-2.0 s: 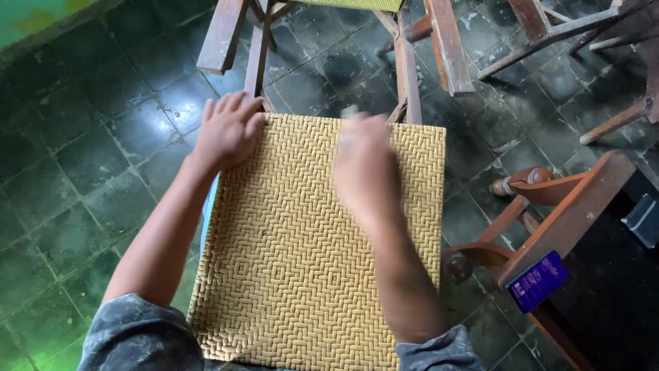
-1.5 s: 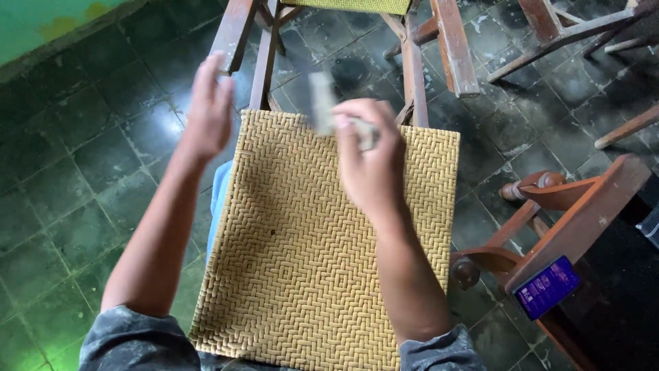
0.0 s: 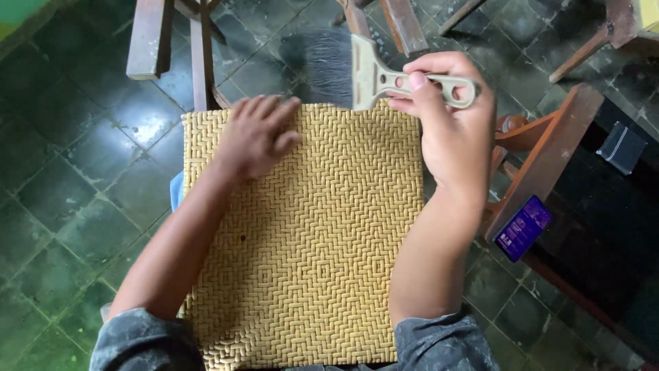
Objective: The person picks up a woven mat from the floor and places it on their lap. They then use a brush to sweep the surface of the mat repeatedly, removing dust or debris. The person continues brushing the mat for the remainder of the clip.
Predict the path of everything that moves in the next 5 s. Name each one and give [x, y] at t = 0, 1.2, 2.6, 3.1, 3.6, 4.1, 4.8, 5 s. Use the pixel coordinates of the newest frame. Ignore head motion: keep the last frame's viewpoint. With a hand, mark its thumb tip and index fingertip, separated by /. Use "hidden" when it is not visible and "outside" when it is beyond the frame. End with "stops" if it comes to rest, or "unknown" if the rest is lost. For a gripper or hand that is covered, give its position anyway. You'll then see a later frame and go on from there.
woven yellow rattan mat: [303, 235] [285, 226] [283, 238] [302, 234] [301, 237] [305, 232] [307, 226] [309, 222]
paintbrush with cream handle and black bristles: [376, 76] [339, 49] [292, 100] [349, 61] [320, 155] [407, 55] [374, 145] [416, 60]
left hand: [303, 133]/[299, 97] [286, 162]/[296, 125] [238, 105]/[232, 104] [237, 97]/[223, 119] [237, 93]/[228, 90] [329, 125]/[313, 84] [320, 94]/[296, 99] [319, 76]/[297, 100]
right hand: [414, 74]/[407, 73] [364, 62]/[355, 55] [328, 80]/[328, 87] [358, 66]/[362, 64] [343, 125]/[338, 115] [427, 59]/[422, 53] [398, 118]/[402, 125] [435, 83]/[430, 77]

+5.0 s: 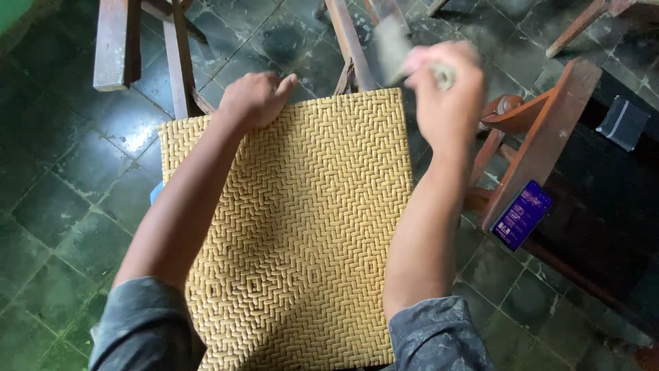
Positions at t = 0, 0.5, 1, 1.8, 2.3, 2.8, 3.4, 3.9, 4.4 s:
woven yellow rattan mat: [295, 232] [290, 234] [292, 237] [293, 215] [302, 214] [296, 214] [285, 222] [284, 221] [294, 220]
paintbrush with cream handle and black bristles: [395, 52] [435, 35] [422, 33] [417, 122] [471, 81] [493, 89] [469, 117] [446, 124] [478, 100]
left hand: [298, 75]/[278, 102] [351, 167]/[363, 121] [369, 123]/[366, 84] [348, 77]/[333, 77] [409, 164]/[421, 124] [413, 107]/[410, 80] [398, 81]/[387, 84] [394, 54]/[374, 53] [403, 92]/[370, 92]
right hand: [418, 75]/[411, 69] [484, 42]/[483, 40] [471, 37]/[470, 40] [458, 105]/[456, 112] [471, 105]/[470, 100] [512, 109]/[508, 109] [501, 129]/[490, 122] [503, 118]/[497, 110] [495, 126]/[489, 118]

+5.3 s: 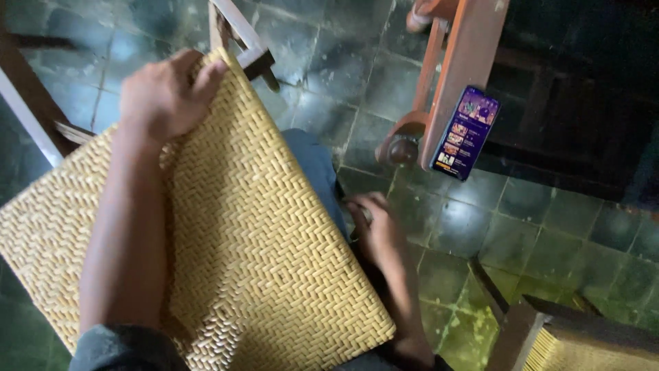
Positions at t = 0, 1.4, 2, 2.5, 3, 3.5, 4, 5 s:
woven yellow rattan mat: [196, 247] [201, 258] [197, 263] [193, 268] [180, 273] [170, 300] [144, 326] [173, 302]
paintbrush with cream handle and black bristles: [350, 218] [346, 133] [232, 157] [284, 273] outside [306, 233] [326, 300] [231, 196]
left hand: [225, 62]/[203, 69] [216, 81]/[204, 87] [223, 196]/[193, 145] [220, 231]/[192, 178] [278, 177]/[238, 117] [341, 313]/[326, 244] [281, 298]/[294, 291] [347, 341]/[348, 267]
right hand: [351, 207]/[345, 200] [357, 133]/[354, 131] [289, 184]/[266, 197] [342, 268]/[322, 296] outside [366, 269]/[355, 296] [396, 314]/[387, 350] [288, 197]/[283, 220]

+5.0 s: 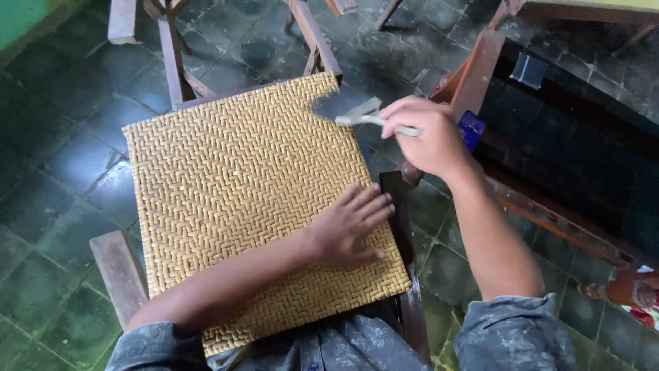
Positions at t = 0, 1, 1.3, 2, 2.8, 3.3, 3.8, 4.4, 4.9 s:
paintbrush with cream handle and black bristles: [358, 115] [379, 102] [359, 141] [384, 180] [249, 153] [209, 304] [251, 237] [300, 106] [128, 185]
left hand: [389, 256]/[393, 210] [378, 235]/[384, 190] [378, 285]/[397, 245] [368, 241]/[377, 194] [310, 146]/[304, 103] [322, 169]/[330, 134] [241, 154]/[226, 120] [181, 163]/[138, 144] [80, 166]/[88, 159]
right hand: [391, 122]/[384, 135] [405, 115]/[416, 111] [392, 152]/[394, 164] [439, 192]/[447, 201] [275, 197]/[275, 197] [261, 315]/[260, 316] [320, 233]/[316, 246] [303, 136]/[297, 136] [161, 185]/[157, 188]

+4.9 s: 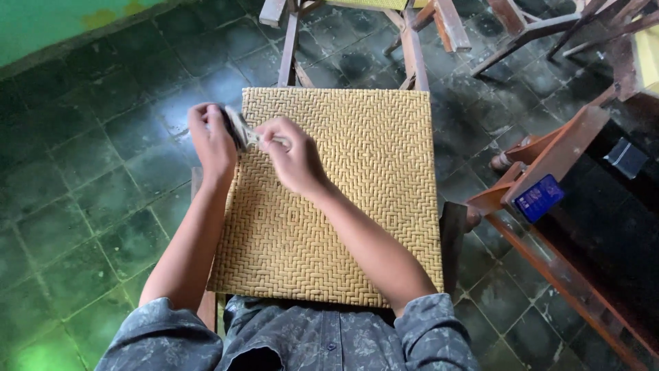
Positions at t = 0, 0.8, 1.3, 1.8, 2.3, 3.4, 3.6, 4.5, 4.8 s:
paintbrush with cream handle and black bristles: [245, 132] [323, 89] [276, 156] [282, 160] [440, 75] [286, 98] [336, 76] [318, 63] [383, 92]
left hand: [211, 107]/[217, 104] [174, 95]/[220, 74] [251, 110]/[224, 40] [276, 137]/[284, 117] [398, 167]/[393, 134] [226, 94]/[228, 80] [239, 94]/[235, 80] [239, 93]/[240, 81] [263, 100]/[257, 88]
right hand: [266, 141]/[264, 142] [359, 101]/[360, 98] [296, 163]/[289, 170] [297, 164]/[283, 177] [465, 99]/[456, 95] [317, 107]/[316, 105] [360, 93]/[353, 88] [353, 92]/[343, 84] [391, 110]/[381, 109]

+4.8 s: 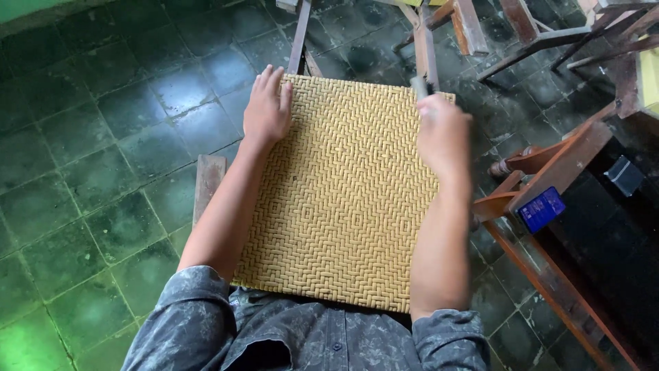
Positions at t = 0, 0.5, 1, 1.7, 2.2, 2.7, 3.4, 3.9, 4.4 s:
paintbrush with cream handle and black bristles: [420, 91] [303, 104] [297, 115] [306, 103] [414, 78] [260, 139] [508, 71] [526, 98] [442, 103]
left hand: [289, 82]/[282, 68] [224, 105]/[214, 88] [255, 79]/[258, 67] [249, 72]/[255, 107] [178, 125]/[172, 90] [218, 75]/[212, 62] [437, 153]/[437, 122] [396, 121]/[389, 92] [324, 99]/[310, 77]
right hand: [426, 111]/[415, 108] [340, 118]/[325, 113] [310, 140]/[295, 138] [352, 112]/[341, 110] [420, 109]/[406, 99] [291, 155]/[276, 153] [529, 107]/[523, 96] [545, 119]/[536, 112] [449, 122]/[439, 113]

